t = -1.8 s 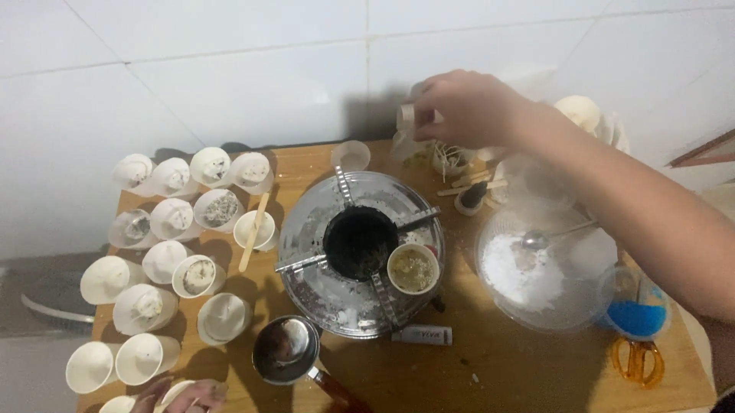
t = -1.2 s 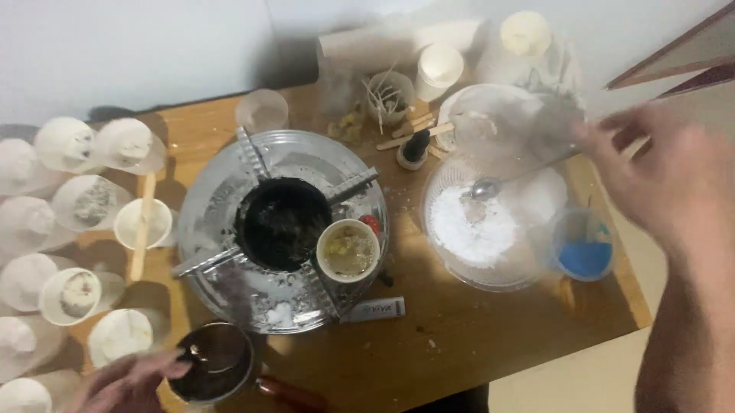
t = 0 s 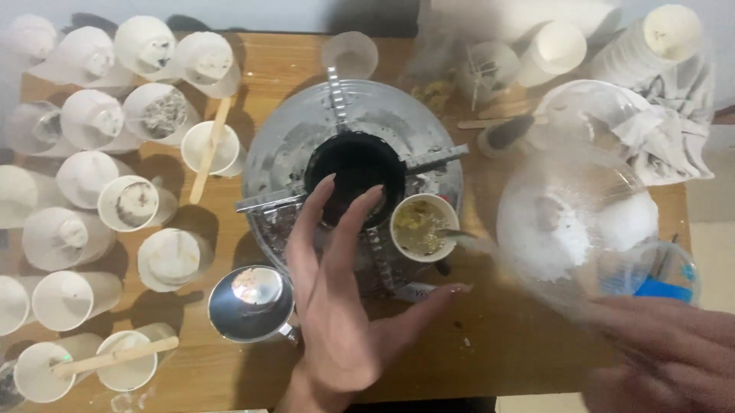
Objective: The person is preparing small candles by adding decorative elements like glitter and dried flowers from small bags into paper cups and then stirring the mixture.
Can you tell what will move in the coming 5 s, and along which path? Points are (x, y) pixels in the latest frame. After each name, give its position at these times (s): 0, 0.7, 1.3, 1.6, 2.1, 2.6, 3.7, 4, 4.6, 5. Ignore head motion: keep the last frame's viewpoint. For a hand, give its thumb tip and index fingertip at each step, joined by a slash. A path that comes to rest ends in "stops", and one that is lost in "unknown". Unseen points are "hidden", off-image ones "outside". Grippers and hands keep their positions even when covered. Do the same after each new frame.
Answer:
long metal spoon: (534, 275) (492, 276) (482, 290) (470, 282) (469, 288) (474, 286) (483, 291) (504, 276) (528, 250) (493, 262)
left hand: (458, 287)/(367, 196) (331, 405)/(284, 307) (216, 344)/(210, 352) (210, 348)/(214, 346) (209, 347)/(218, 339) (206, 353)/(224, 333) (208, 362)/(230, 330) (209, 365)/(231, 331) (208, 357)/(233, 328) (204, 362)/(228, 334)
right hand: (624, 348)/(595, 331) (532, 363)/(525, 308) (524, 334)/(532, 321) (493, 315)/(505, 303) (500, 338)/(499, 320) (508, 348)/(509, 315) (541, 348)/(550, 307) (588, 323)/(582, 303) (636, 269)/(564, 272) (546, 344)/(548, 271)

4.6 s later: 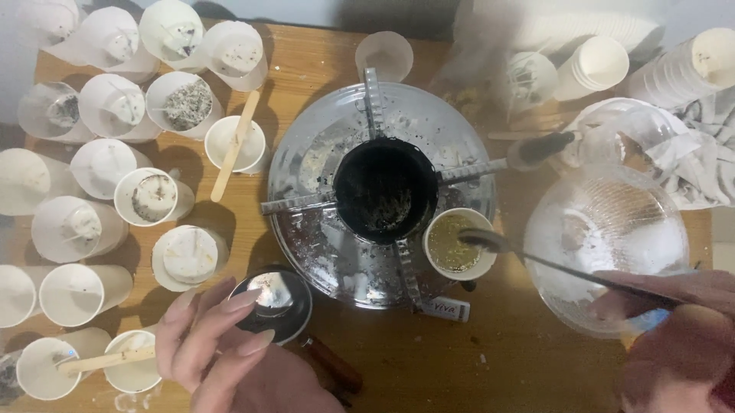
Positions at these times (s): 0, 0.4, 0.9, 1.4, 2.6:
long metal spoon: (563, 270) (530, 282) (564, 288) (530, 297) (505, 316)
right hand: (683, 300)/(600, 295) (591, 374)/(598, 298) (636, 384)/(613, 318) (622, 352)/(559, 323) (543, 365)/(530, 316)

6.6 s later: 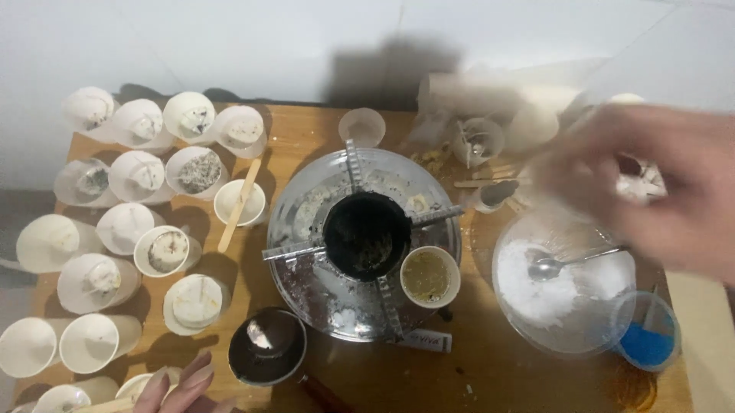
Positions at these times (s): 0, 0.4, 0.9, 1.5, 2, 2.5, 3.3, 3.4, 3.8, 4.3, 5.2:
white candle wick with metal tab: hidden (636, 338) (438, 405) (379, 409) (358, 396) (357, 384) (431, 369) (433, 370) (432, 360) (425, 349) (405, 358)
wooden craft stick with a hole: (485, 182) (485, 182) (485, 182) (485, 182) (485, 182) (506, 172) (422, 377) (419, 366) (421, 350) (416, 353) (404, 362)
left hand: (233, 402)/(187, 377) (310, 407)/(261, 381) (452, 387)/(431, 379) (389, 401)/(382, 403) (358, 387)/(360, 392) (356, 364)/(358, 378) (430, 353)/(426, 357) (436, 356)/(427, 352) (426, 356)/(423, 366) (417, 350)/(415, 360) (412, 353)/(407, 371)
right hand: (544, 177)/(529, 171) (552, 332)/(548, 312) outside (552, 156)/(539, 152) (516, 177)/(537, 190) (527, 166)/(520, 155) (476, 411)/(464, 391) (460, 394)/(443, 370) (465, 376)/(455, 329) (451, 384)/(454, 328) (427, 379)/(411, 368)

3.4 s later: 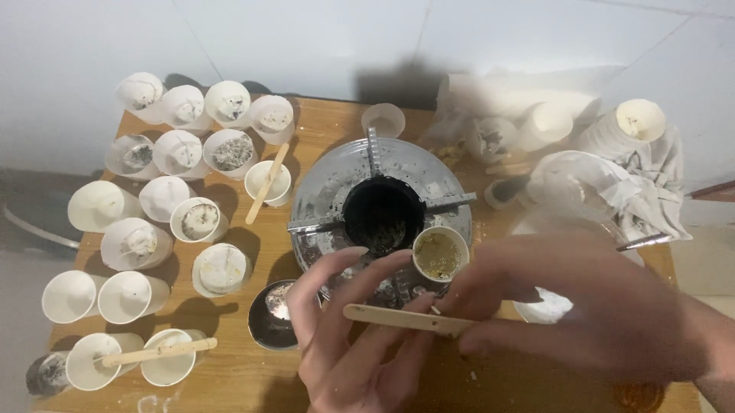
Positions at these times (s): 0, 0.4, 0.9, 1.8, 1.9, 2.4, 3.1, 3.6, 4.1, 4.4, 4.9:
white candle wick with metal tab: (435, 310) (436, 301) (430, 294) (412, 295) (418, 287) (442, 248) stops
wooden craft stick with a hole: (423, 322) (426, 312) (420, 312) (409, 303) (409, 298) (452, 260) (447, 249) (441, 246) stops
left hand: (439, 299)/(431, 293) (430, 296)/(427, 306) (422, 294)/(420, 303) (418, 297)/(412, 315) (418, 291)/(410, 306) (444, 264)/(447, 248) (441, 253)/(437, 245) (393, 297)/(395, 265) (349, 299)/(352, 276) (346, 296)/(353, 272) (340, 298)/(348, 268)
right hand: (459, 340)/(445, 319) (465, 330)/(458, 289) (452, 335)/(457, 285) (429, 302)/(416, 296) (427, 317)/(421, 302) (453, 252)/(459, 245) (444, 244)/(444, 237) (438, 242)/(443, 237) (447, 249)/(448, 243) (447, 245)/(446, 240) (442, 256)/(443, 230)

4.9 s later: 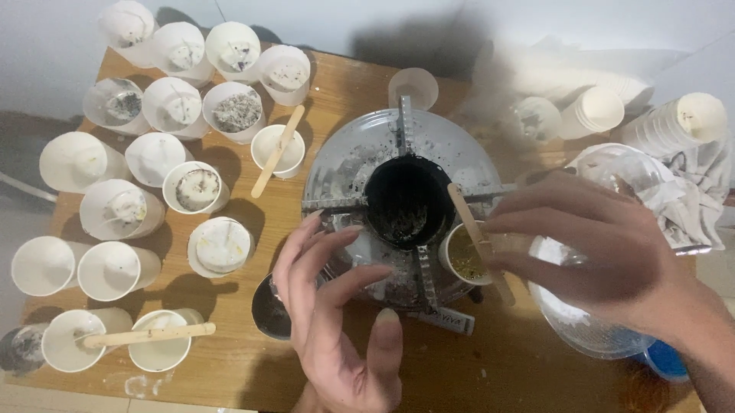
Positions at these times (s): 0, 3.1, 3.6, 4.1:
right hand: (485, 259)/(489, 229) (496, 268)/(522, 245) (458, 282)/(507, 244) (484, 245)/(502, 244)

